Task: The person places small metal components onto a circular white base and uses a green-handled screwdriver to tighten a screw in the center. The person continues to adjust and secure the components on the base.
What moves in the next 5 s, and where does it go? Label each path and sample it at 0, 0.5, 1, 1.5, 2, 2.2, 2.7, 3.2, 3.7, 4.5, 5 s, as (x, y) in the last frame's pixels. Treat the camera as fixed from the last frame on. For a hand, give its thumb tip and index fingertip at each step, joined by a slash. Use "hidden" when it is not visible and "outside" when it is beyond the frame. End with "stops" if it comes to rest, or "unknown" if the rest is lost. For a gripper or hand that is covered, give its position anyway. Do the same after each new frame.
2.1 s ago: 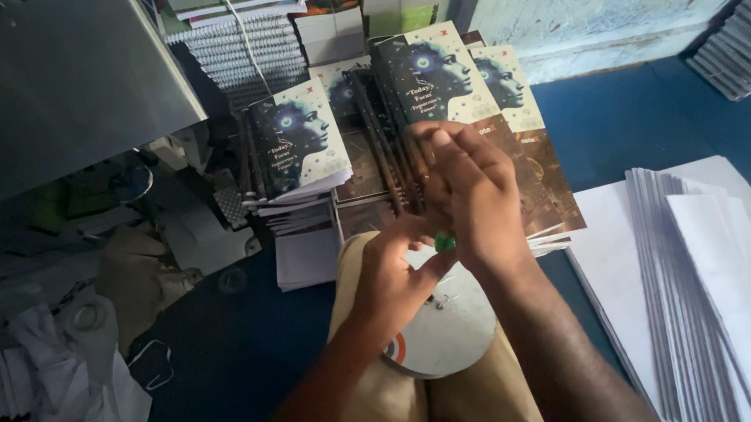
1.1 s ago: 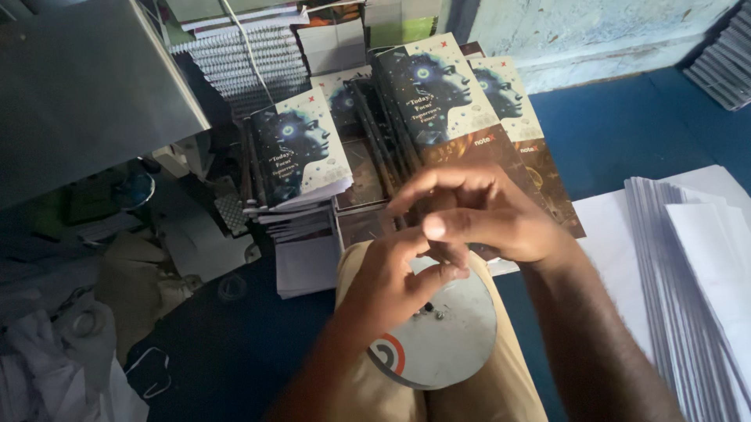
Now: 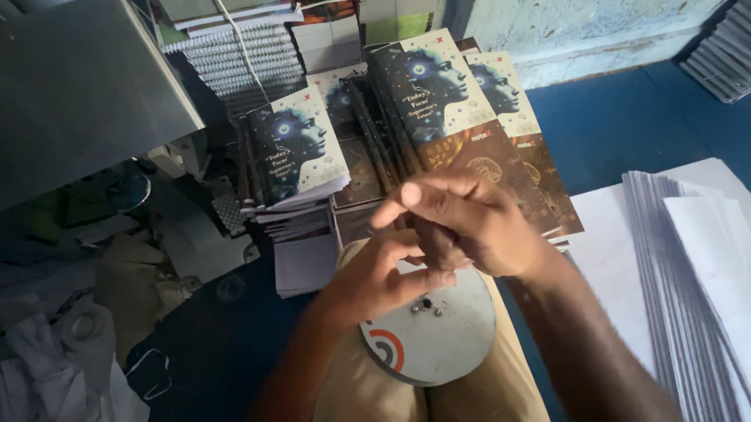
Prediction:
left hand: (450, 283)/(450, 266) (454, 278)/(448, 254) (446, 272)/(451, 255) (449, 269)/(453, 266) (435, 282)/(443, 212) (445, 276)/(451, 209) (456, 273)/(461, 246) (452, 263)/(442, 247) (462, 266)/(449, 251) (432, 276)/(434, 223) (430, 279)/(438, 268)
right hand: (414, 193)/(386, 224) (432, 161)/(395, 189) (441, 166)/(407, 195) (433, 197)/(410, 207) (442, 253)/(399, 253) (436, 218)/(406, 232) (448, 154)/(423, 195) (468, 154)/(443, 186) (416, 202)/(402, 214) (434, 268)/(397, 258) (456, 274)/(399, 280)

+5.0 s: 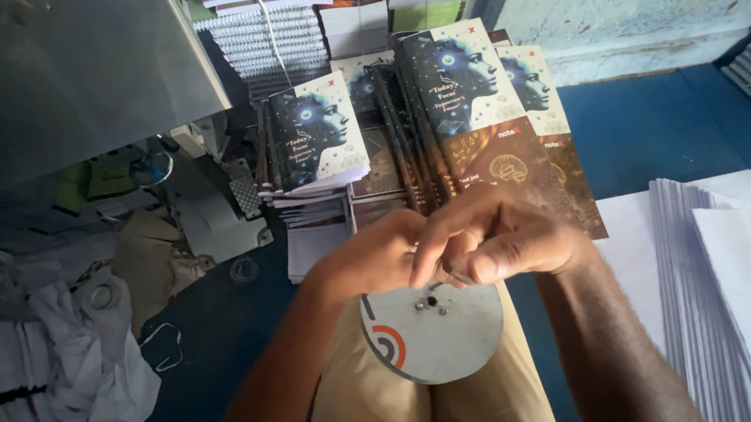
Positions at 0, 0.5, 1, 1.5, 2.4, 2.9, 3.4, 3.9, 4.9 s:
green-handled screwdriver: (467, 256) (457, 255) (453, 250) (442, 255) (442, 261) (451, 250) (466, 262) (467, 266) (473, 273)
left hand: (451, 275)/(460, 264) (457, 278)/(457, 262) (464, 268)/(462, 239) (459, 272)/(459, 244) (444, 269)/(452, 249) (450, 267)/(461, 244) (482, 290)/(479, 259) (490, 291)/(474, 263) (489, 298)/(481, 272)
right hand: (489, 272)/(424, 274) (444, 176)/(412, 216) (469, 129)/(432, 160) (470, 147)/(426, 173) (457, 141)/(416, 181) (474, 149)/(427, 181) (486, 159)/(435, 199) (501, 162)/(436, 211) (486, 206)/(441, 237)

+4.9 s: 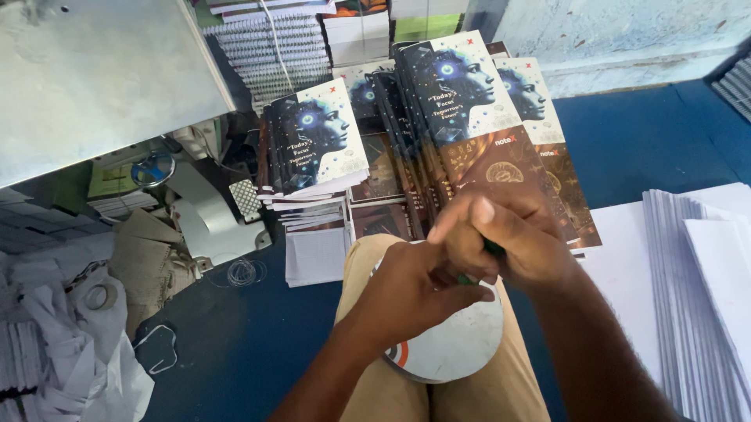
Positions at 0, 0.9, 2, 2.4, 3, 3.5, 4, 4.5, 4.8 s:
left hand: (487, 299)/(480, 274) (469, 303)/(478, 296) (469, 296)/(472, 276) (460, 288)/(470, 285) (464, 296)/(476, 292) (479, 303)/(472, 267) (470, 301)/(473, 277) (464, 294)/(463, 286) (461, 297)/(477, 282)
right hand: (485, 207)/(442, 237) (482, 228)/(442, 269) (475, 198)/(434, 225) (466, 201)/(430, 235) (493, 211)/(451, 248) (494, 199)/(448, 226) (488, 209)/(451, 231) (481, 237)/(443, 232) (498, 253)/(462, 241)

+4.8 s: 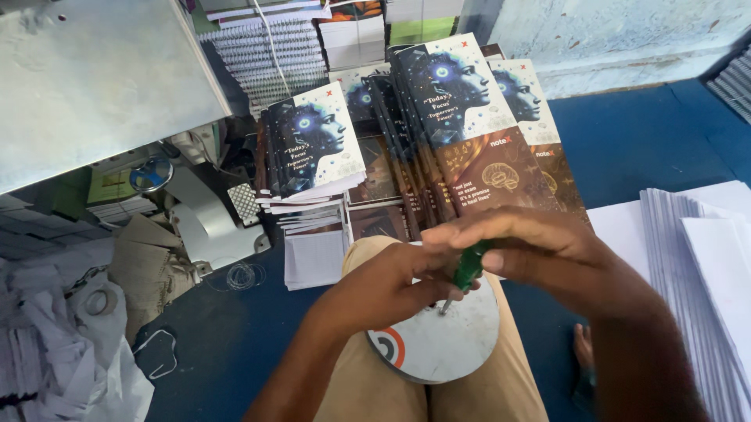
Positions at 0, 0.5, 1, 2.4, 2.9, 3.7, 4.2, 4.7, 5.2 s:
green-handled screwdriver: (466, 272) (467, 276) (467, 271) (471, 271) (467, 275) (474, 263) (482, 263) (476, 257) (480, 253)
left hand: (458, 299)/(473, 284) (460, 305)/(470, 284) (470, 310)/(457, 272) (457, 294)/(472, 277) (461, 309)/(468, 285) (476, 301)/(472, 270) (477, 311)/(480, 286) (483, 299)/(474, 274) (482, 290)/(475, 204)
right hand: (493, 254)/(457, 243) (482, 278)/(455, 255) (475, 278)/(456, 244) (495, 273)/(465, 237) (484, 285)/(463, 248) (473, 283)/(484, 240) (465, 287)/(501, 247) (446, 272)/(506, 251) (448, 266)/(466, 240)

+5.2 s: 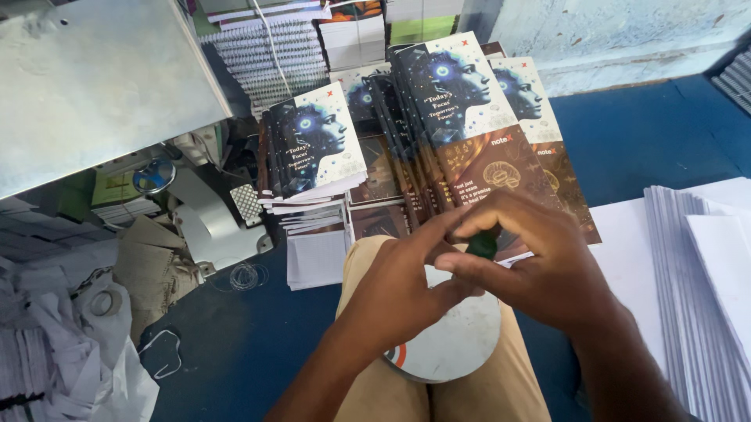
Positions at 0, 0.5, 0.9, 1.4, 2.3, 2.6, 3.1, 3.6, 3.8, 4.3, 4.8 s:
green-handled screwdriver: (479, 251) (466, 263) (462, 260) (459, 260) (467, 254) (466, 252) (462, 258) (470, 263) stops
left hand: (481, 288)/(474, 201) (462, 292)/(468, 202) (460, 290)/(473, 215) (475, 297)/(477, 235) (482, 293)/(476, 239) (475, 294)/(469, 235) (462, 287)/(461, 227) (462, 288)/(468, 213) (461, 292)/(469, 203) (453, 289)/(477, 224) (457, 298)/(486, 229)
right hand: (447, 263)/(464, 238) (485, 266)/(456, 230) (480, 271)/(457, 227) (465, 274)/(453, 232) (462, 269)/(490, 246) (455, 266)/(498, 244) (460, 259)/(490, 234) (471, 262)/(461, 217) (489, 269)/(461, 221) (471, 273)/(462, 230) (463, 273)/(479, 241)

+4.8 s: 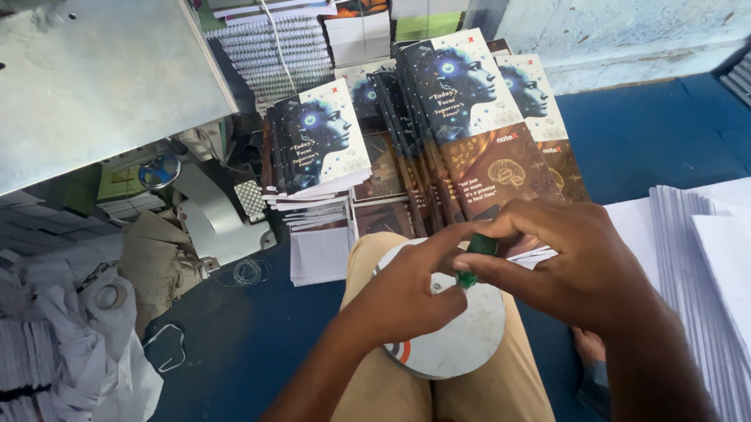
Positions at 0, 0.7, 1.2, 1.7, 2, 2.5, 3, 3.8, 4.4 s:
green-handled screwdriver: (474, 263) (479, 271) (488, 259) (475, 266) (475, 277) (467, 277) (468, 270) (484, 259) (478, 272)
left hand: (461, 296)/(491, 227) (509, 303)/(496, 271) (499, 294)/(506, 291) (493, 292)/(496, 300) (494, 303)/(490, 303) (490, 301)/(520, 255) (489, 299)/(507, 290) (496, 292)/(522, 275) (509, 305)/(527, 282)
right hand: (468, 271)/(483, 239) (470, 249)/(540, 257) (455, 254)/(518, 278) (475, 260)/(486, 226) (502, 284)/(461, 265) (495, 281)/(455, 264) (486, 275)/(459, 242) (476, 274)/(481, 245) (459, 254)/(514, 262)

